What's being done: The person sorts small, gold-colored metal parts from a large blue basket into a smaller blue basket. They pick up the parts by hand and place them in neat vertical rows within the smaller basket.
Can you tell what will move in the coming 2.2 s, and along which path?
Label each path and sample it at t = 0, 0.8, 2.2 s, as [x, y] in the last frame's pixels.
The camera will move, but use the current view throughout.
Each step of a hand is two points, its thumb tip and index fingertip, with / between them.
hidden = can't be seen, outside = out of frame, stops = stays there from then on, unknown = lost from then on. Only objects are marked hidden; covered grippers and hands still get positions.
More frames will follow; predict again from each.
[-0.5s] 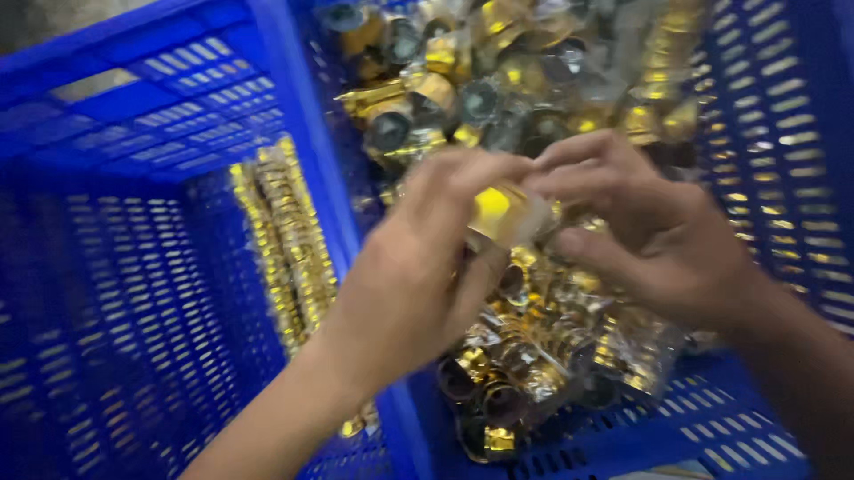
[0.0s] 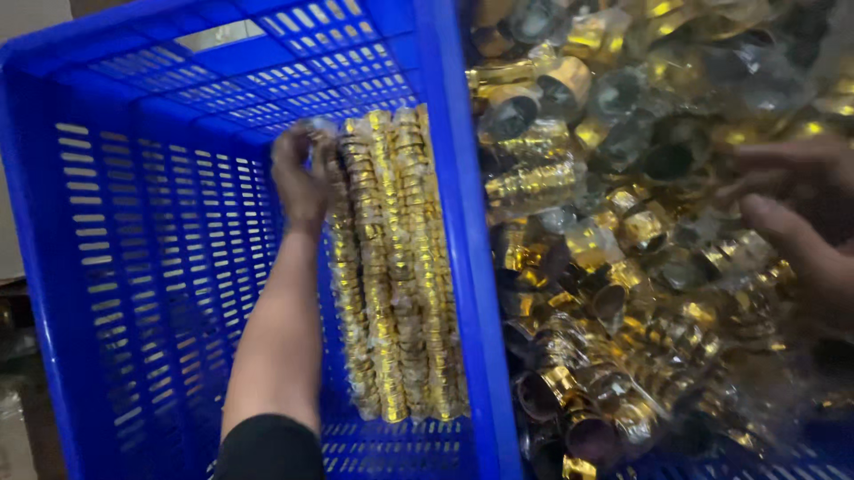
plastic-wrapped gold metal part: [314, 139] [329, 132] [331, 145]
left hand: [316, 141]/[301, 126] [331, 133]/[322, 120] [334, 133]/[321, 135]
right hand: [750, 202]/[750, 153] [765, 225]/[749, 189] [730, 243]/[696, 211]

